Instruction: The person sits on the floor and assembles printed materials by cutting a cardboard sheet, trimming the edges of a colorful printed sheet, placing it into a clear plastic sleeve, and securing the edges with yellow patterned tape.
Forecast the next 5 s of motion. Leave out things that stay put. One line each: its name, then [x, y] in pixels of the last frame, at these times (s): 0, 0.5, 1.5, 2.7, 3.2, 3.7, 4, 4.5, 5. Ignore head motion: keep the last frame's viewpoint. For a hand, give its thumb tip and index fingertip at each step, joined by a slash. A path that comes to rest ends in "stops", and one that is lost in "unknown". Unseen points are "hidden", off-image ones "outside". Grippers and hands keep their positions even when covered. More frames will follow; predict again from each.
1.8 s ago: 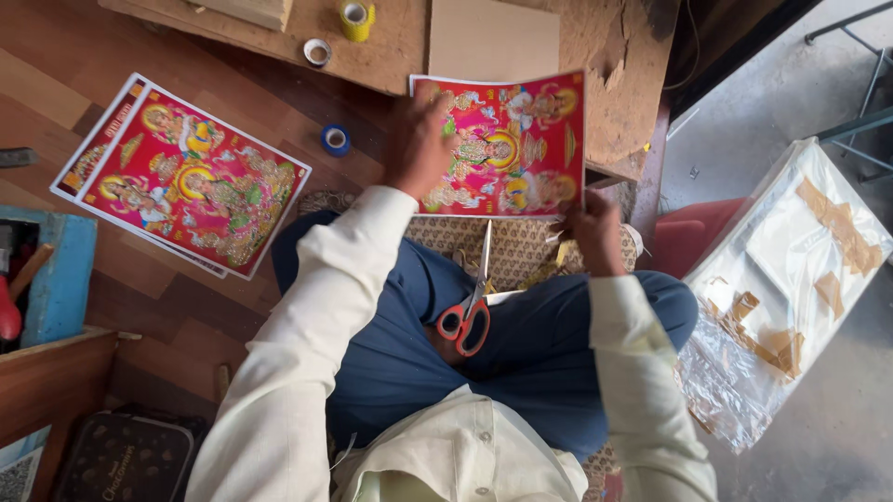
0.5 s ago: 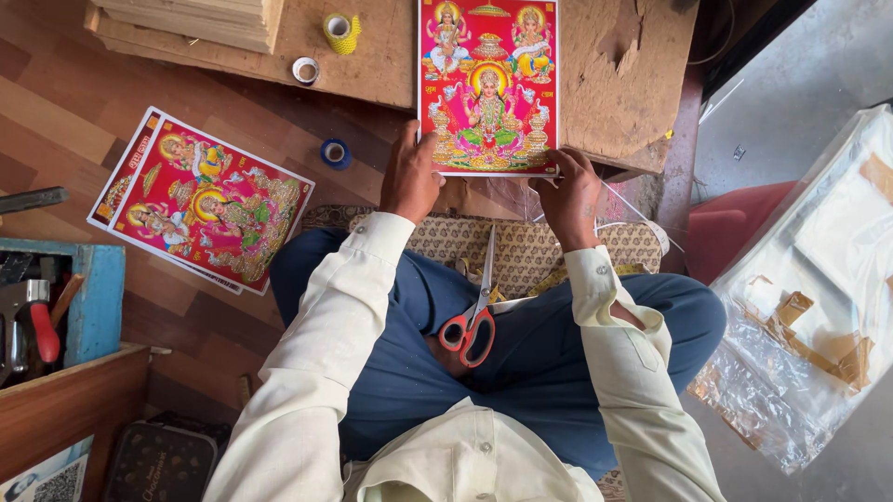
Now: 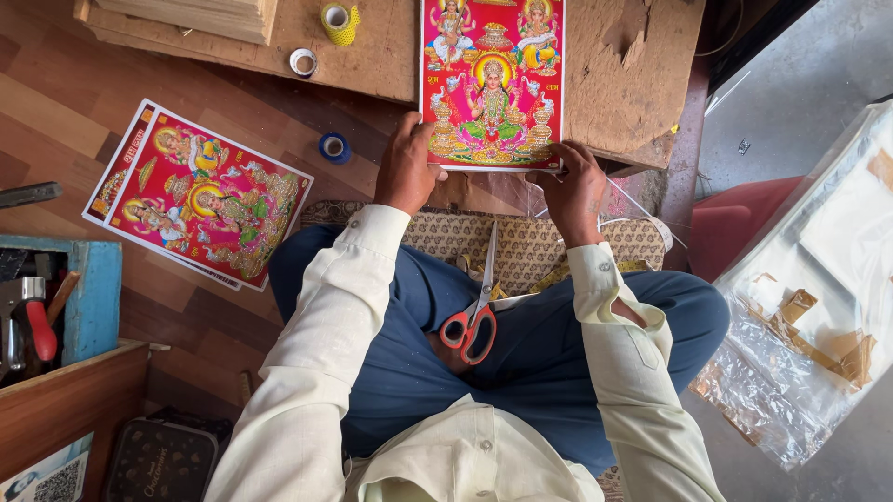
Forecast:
taped plastic bag of clear sheets: [812, 286] [812, 286] [812, 286] [815, 361] [817, 371] [846, 339] [856, 325] [856, 315] [869, 321]
left hand: [439, 174]/[433, 122] [433, 168]/[425, 141] [428, 163]/[422, 142] [692, 386]/[734, 370] [709, 365]/[713, 362] [748, 397]/[737, 388] [742, 390]/[743, 386] [750, 386]/[756, 377] [761, 386]/[761, 380]
right hand: [528, 177]/[552, 145] [536, 176]/[558, 150] [538, 171]/[552, 155] [729, 421]/[722, 424] [735, 429]/[729, 427] [695, 329]/[714, 322] [776, 294]/[794, 287] [812, 275]/[826, 268] [766, 316]/[767, 299]

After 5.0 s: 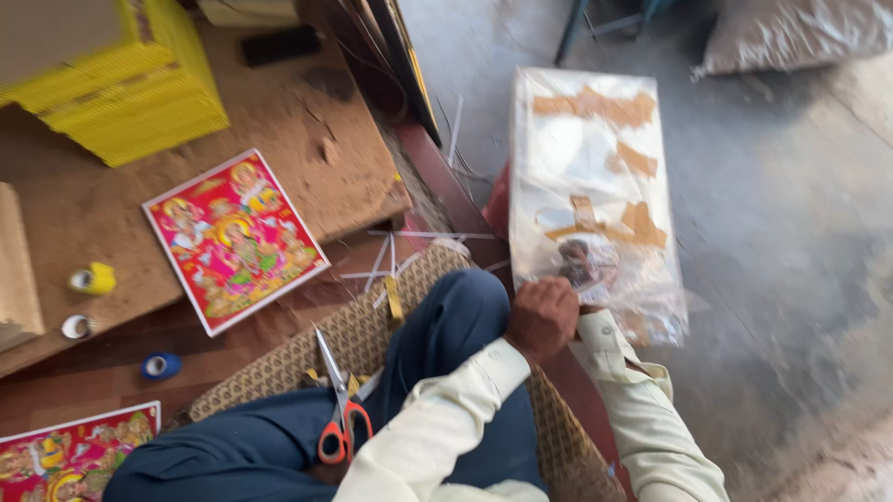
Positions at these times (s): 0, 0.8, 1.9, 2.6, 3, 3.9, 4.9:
clear plastic sheet: hidden hidden hidden [457, 358] [455, 387] [449, 366] [439, 324]
taped plastic bag of clear sheets: [593, 202] [580, 232] stops
left hand: [576, 302]/[572, 297] [541, 303]/[516, 267] [372, 315]/[365, 288] [413, 359]/[419, 364] [412, 375]/[414, 388] [361, 377]/[372, 390] [367, 377]/[378, 388]
right hand: [566, 242]/[561, 229] [848, 217]/[843, 225] [561, 120]/[551, 130] [556, 297]/[577, 271] [430, 372]/[468, 291] [570, 219]/[565, 206] [488, 288]/[505, 257]

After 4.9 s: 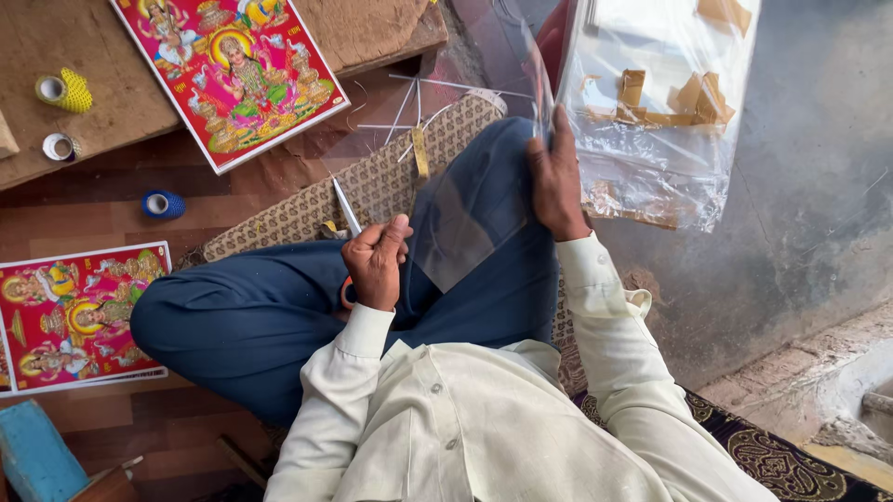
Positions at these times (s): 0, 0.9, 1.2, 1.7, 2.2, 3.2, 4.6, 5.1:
clear plastic sheet: [479, 174] [525, 147] [551, 168] [493, 167] [473, 246] [494, 243] [241, 78] [244, 62]
left hand: [402, 220]/[410, 233] [429, 210]/[425, 210] [489, 240]/[490, 248] [431, 254]/[431, 258] [374, 262]/[369, 270] [430, 245]/[426, 261] unknown
right hand: [537, 139]/[556, 108] [479, 210]/[515, 150] [485, 228]/[515, 163] [518, 208]/[567, 150] [617, 167]/[617, 143] [504, 202]/[557, 139] [355, 72]/[357, 74] [335, 67]/[339, 65]

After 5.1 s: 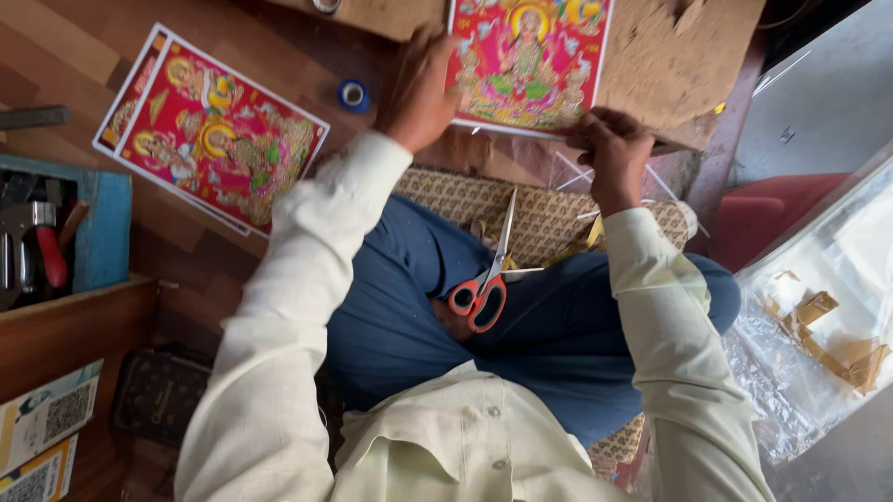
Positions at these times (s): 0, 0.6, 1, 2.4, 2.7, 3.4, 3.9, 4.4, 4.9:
colorful red deity print: [527, 50] [521, 61] [520, 63] [525, 37] [526, 35] [528, 34] [529, 40] [527, 33] [526, 26]
clear plastic sheet: [525, 56] [522, 65] [521, 66] [528, 40] [526, 38] [525, 35] [521, 41] [523, 34] [527, 28]
left hand: [463, 90]/[458, 35] [448, 134]/[448, 93] [451, 128]/[450, 88] [452, 120]/[455, 97] [450, 120]/[453, 88] [452, 127]/[449, 94] [449, 130]/[445, 97] [452, 126]/[446, 98] [451, 121]/[452, 99]
right hand: [590, 116]/[591, 113] [565, 161]/[591, 122] [567, 149]/[587, 120] [571, 143]/[592, 115] [571, 143]/[591, 118] [565, 145]/[593, 117] [561, 146]/[588, 115] [584, 96]/[620, 67] outside

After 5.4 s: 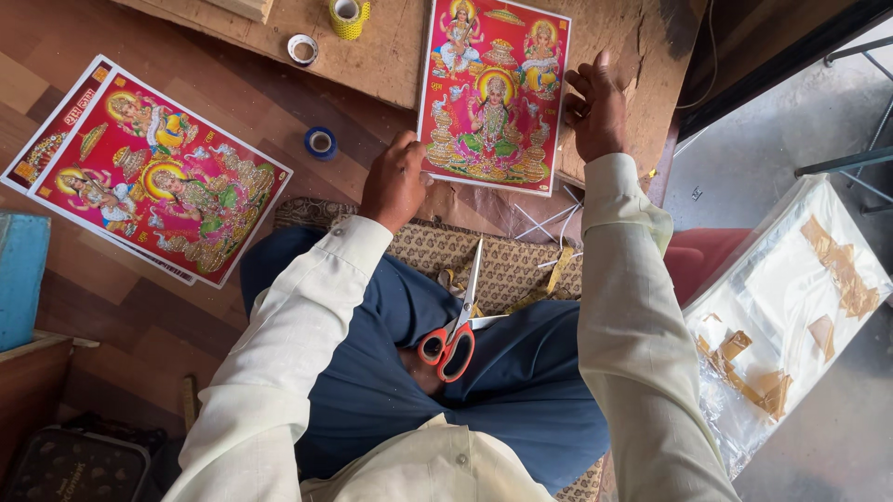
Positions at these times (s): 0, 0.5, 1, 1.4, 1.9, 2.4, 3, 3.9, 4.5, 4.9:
colorful red deity print: [493, 95] [491, 96] [489, 97] [494, 102] [494, 118] [496, 109] [496, 118] [496, 131] stops
clear plastic sheet: [493, 95] [491, 96] [489, 97] [494, 102] [494, 118] [496, 109] [496, 118] [496, 131] stops
left hand: [418, 173]/[424, 154] [429, 178]/[426, 147] [427, 178]/[425, 144] [421, 180]/[422, 145] [419, 179]/[418, 139] [419, 176]/[417, 142] [420, 180]/[404, 121] [421, 182]/[413, 140] stops
right hand: [605, 53]/[579, 65] [597, 56]/[575, 66] [580, 81]/[577, 74] [522, 212]/[550, 171] [530, 200]/[541, 179] stops

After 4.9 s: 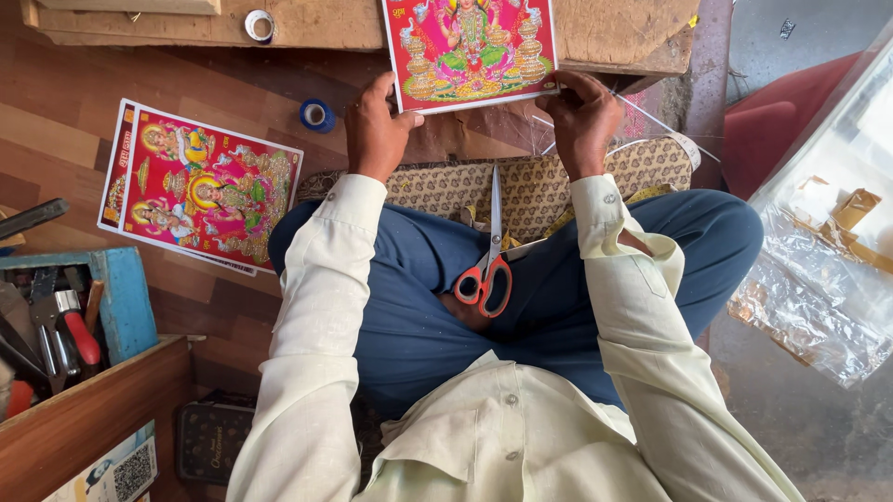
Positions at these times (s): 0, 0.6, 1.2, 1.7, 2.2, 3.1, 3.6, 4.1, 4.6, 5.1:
colorful red deity print: [469, 35] [467, 30] [464, 11] [468, 29] stops
clear plastic sheet: [469, 35] [467, 30] [464, 11] [468, 29] stops
yellow patterned tape roll: hidden hidden hidden hidden hidden [476, 167] [394, 149] [378, 133] stops
left hand: [421, 119]/[395, 75] [421, 113]/[397, 71] [428, 110]/[410, 86] [382, 49]/[331, 19] unknown
right hand: [542, 100]/[552, 77] [547, 99]/[554, 76] [552, 92]/[562, 68] [553, 104]/[581, 69] [515, 179]/[524, 161] [498, 164]/[498, 164] [566, 98]/[567, 112] [571, 96]/[570, 109] stops

